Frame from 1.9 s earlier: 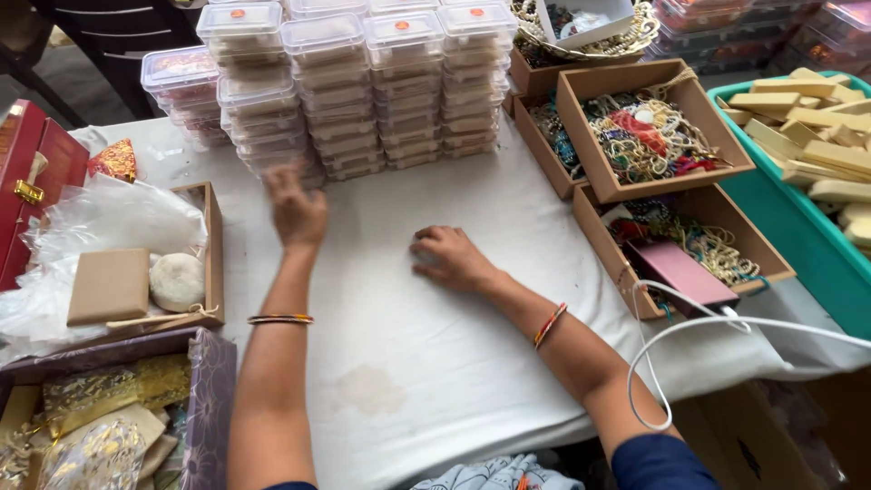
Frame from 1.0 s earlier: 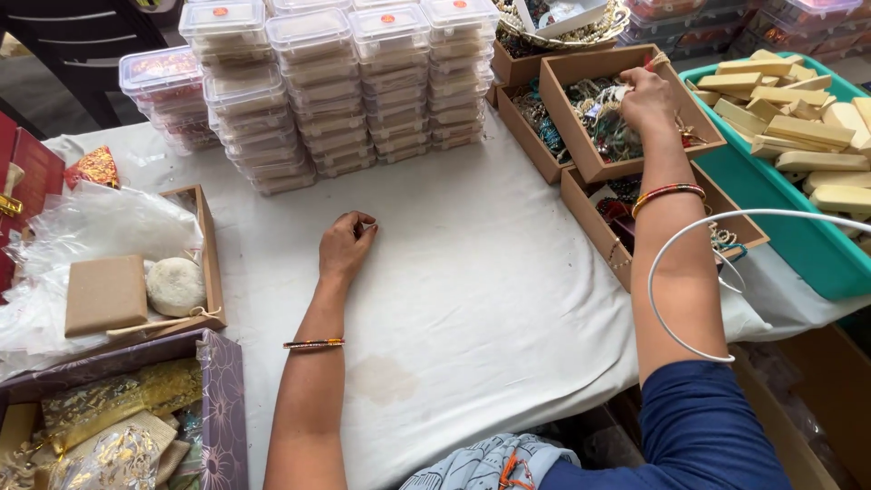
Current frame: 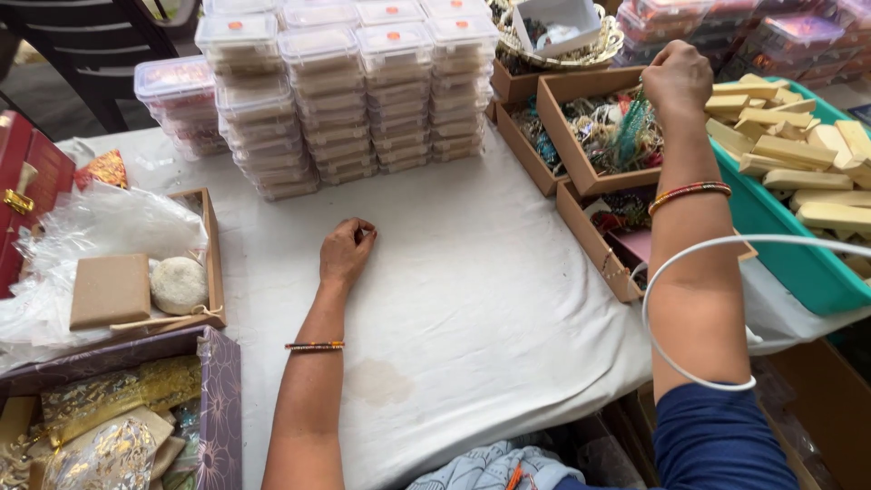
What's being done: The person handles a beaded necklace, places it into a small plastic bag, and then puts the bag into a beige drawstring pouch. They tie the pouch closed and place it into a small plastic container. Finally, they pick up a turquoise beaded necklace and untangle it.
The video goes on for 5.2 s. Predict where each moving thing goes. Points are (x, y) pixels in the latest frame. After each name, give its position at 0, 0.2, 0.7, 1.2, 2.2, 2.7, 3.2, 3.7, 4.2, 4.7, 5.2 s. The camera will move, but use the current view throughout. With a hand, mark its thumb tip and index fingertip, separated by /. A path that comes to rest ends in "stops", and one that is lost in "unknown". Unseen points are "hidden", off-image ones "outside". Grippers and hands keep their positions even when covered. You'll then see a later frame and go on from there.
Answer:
turquoise beaded necklace: (629, 129) (629, 113) (587, 138) (659, 56) (385, 253) (389, 244) (385, 244) (368, 238) (372, 238) (367, 234) (390, 232)
left hand: (371, 233)/(371, 233) (371, 235)/(370, 233) (369, 236)/(369, 235) (369, 234)/(368, 233) (337, 244)/(340, 239) (355, 248)/(352, 244) (343, 236)/(343, 235) (274, 219)/(277, 220) (264, 215)/(267, 216) (234, 217)/(233, 217) (359, 201)/(355, 191)
right hand: (652, 75)/(652, 73) (651, 65)/(648, 47) (602, 130)/(615, 127) outside/(691, 6) (428, 250)/(417, 220) (439, 235)/(437, 230) (430, 234)/(426, 224) (431, 229)/(421, 223) (438, 199)/(434, 200) (523, 154)/(521, 153) (384, 252)/(368, 228)

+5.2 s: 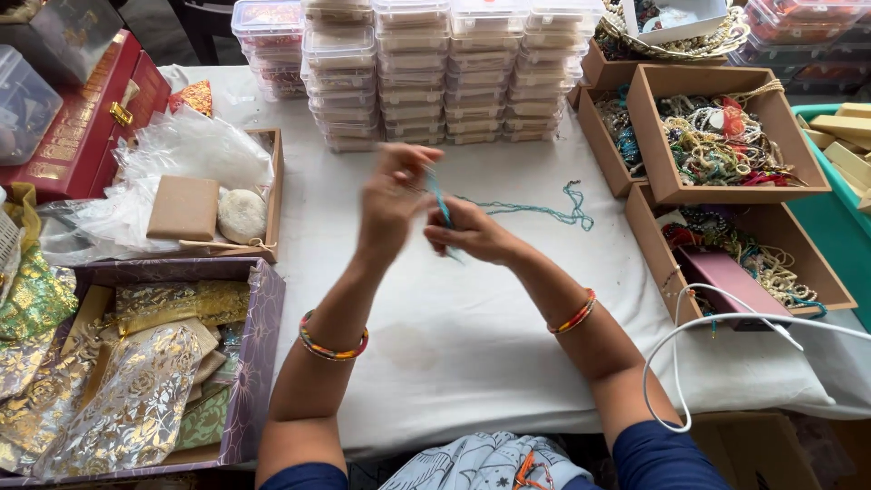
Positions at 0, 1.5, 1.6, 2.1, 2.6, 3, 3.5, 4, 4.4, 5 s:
turquoise beaded necklace: (446, 212) (456, 218) (457, 220) (481, 207) (493, 218) (502, 219) (462, 214) (466, 217) (470, 221) (427, 166)
left hand: (421, 176)/(420, 165) (376, 206)/(377, 207) (374, 205)/(374, 207) (364, 203)/(367, 203) (425, 216)/(425, 202) (415, 211)/(416, 210) (386, 210)/(385, 207) (396, 210)/(392, 208) (394, 209)/(396, 209) (238, 140)/(242, 142)
right hand: (436, 231)/(424, 205) (505, 229)/(495, 215) (500, 228)/(493, 220) (531, 208)/(528, 202) (541, 201)/(540, 196) (543, 224)/(542, 194) (480, 219)/(482, 206) (485, 221)/(486, 217) (499, 219)/(491, 214) (561, 191)/(545, 177)

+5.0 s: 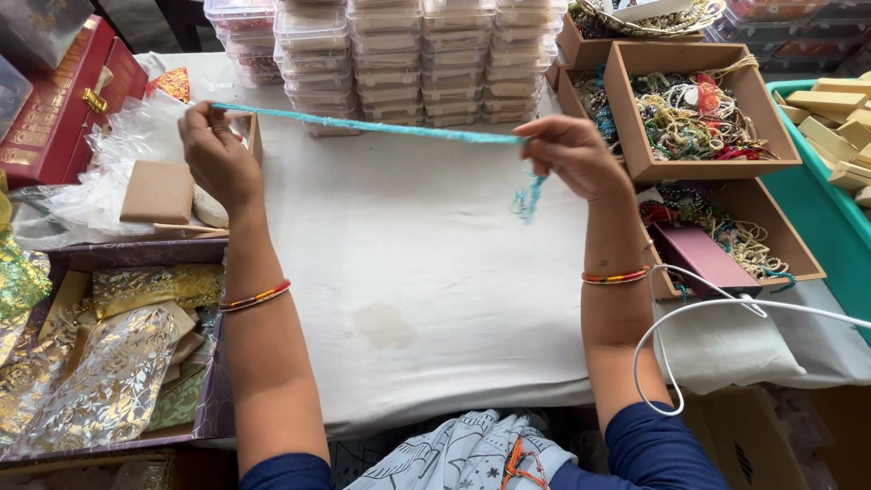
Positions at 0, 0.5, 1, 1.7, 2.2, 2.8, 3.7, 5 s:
turquoise beaded necklace: (401, 131) (443, 182) (452, 190) (408, 165) (445, 165) (438, 163) (430, 171) (427, 203)
left hand: (215, 106)/(220, 109) (285, 175)/(279, 178) (488, 189)/(474, 158) (387, 143)/(381, 154) (432, 154)/(430, 159) (420, 142)/(413, 159) (429, 156)/(414, 166) (407, 136)/(415, 124)
right hand: (531, 154)/(516, 141) (539, 191)/(551, 188) (477, 171)/(476, 178) (517, 139)/(521, 137) (465, 171)/(468, 139) (477, 170)/(470, 167) (463, 177)/(464, 164) (516, 123)/(517, 115)

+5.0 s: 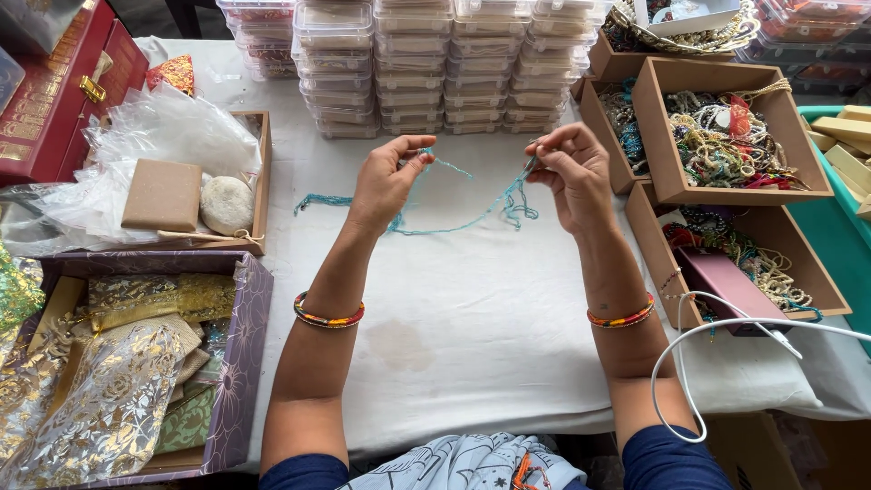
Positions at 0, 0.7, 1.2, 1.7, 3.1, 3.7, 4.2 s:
turquoise beaded necklace: (442, 227) (448, 232) (423, 214) (419, 213) (423, 213) (428, 205) (437, 208)
left hand: (424, 155)/(432, 142) (455, 179)/(455, 134) (289, 185)/(291, 177) (290, 194)/(289, 196) (320, 200)/(324, 197) (418, 164)/(431, 165) (429, 160)/(434, 157)
right hand: (544, 149)/(546, 140) (514, 172)/(507, 165) (525, 164)/(518, 154) (517, 167)/(512, 157) (493, 182)/(487, 174) (439, 203)/(437, 187) (443, 177)/(441, 165)

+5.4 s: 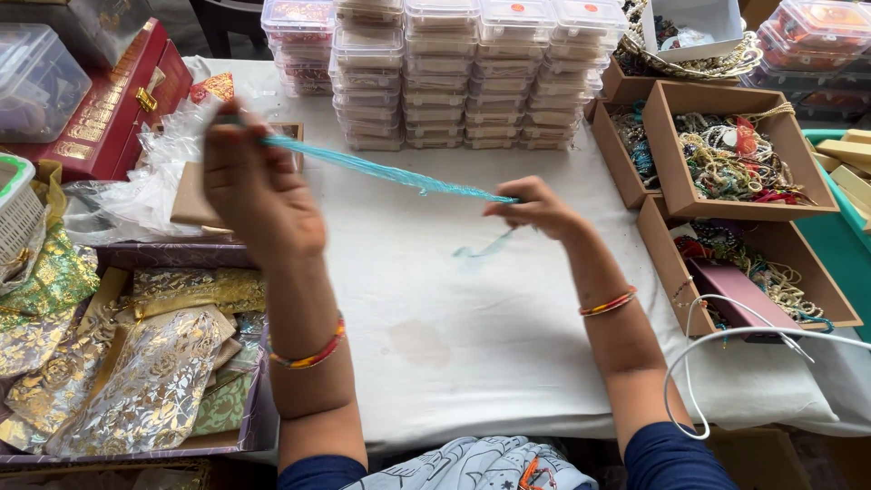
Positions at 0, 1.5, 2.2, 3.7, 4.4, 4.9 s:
turquoise beaded necklace: (406, 177) (449, 200) (444, 198) (456, 177) (482, 203) (460, 197)
left hand: (237, 131)/(235, 110) (314, 170)/(319, 173) (308, 168)/(318, 170) (322, 136)/(324, 137) (340, 186)/(328, 185) (333, 189)/(321, 186)
right hand: (492, 210)/(488, 215) (499, 198)/(496, 197) (583, 173)/(579, 162) (578, 165)/(584, 184) (415, 206)/(420, 171) (462, 211)/(469, 176)

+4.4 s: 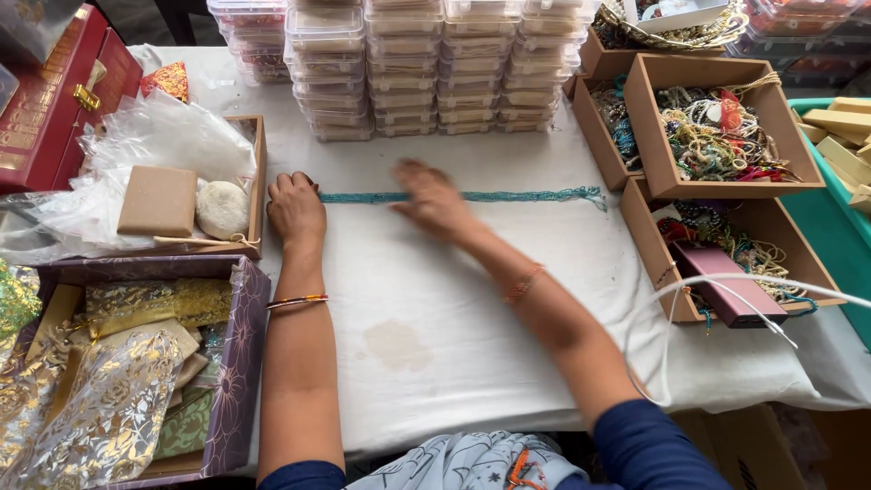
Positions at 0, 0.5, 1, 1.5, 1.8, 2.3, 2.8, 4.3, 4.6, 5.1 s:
turquoise beaded necklace: (465, 196) (442, 191) (442, 195) (445, 195) (448, 195) (442, 196) (474, 194) (524, 211) (508, 219) (501, 227)
left hand: (315, 184)/(301, 183) (307, 186)/(295, 184) (309, 185)/(295, 182) (308, 186)/(293, 184) (311, 184)/(298, 182) (302, 161)/(305, 161) (359, 162)/(361, 157) (399, 172)/(414, 188) (420, 190)/(428, 191) (422, 186)/(424, 197)
right hand: (395, 204)/(399, 165) (445, 207)/(451, 169) (571, 198)/(574, 192) (570, 198)/(572, 174) (564, 191)/(579, 169) (536, 192)/(551, 165) (530, 183)/(553, 147) (449, 208)/(450, 208) (433, 231)/(441, 231) (432, 229)/(445, 223)

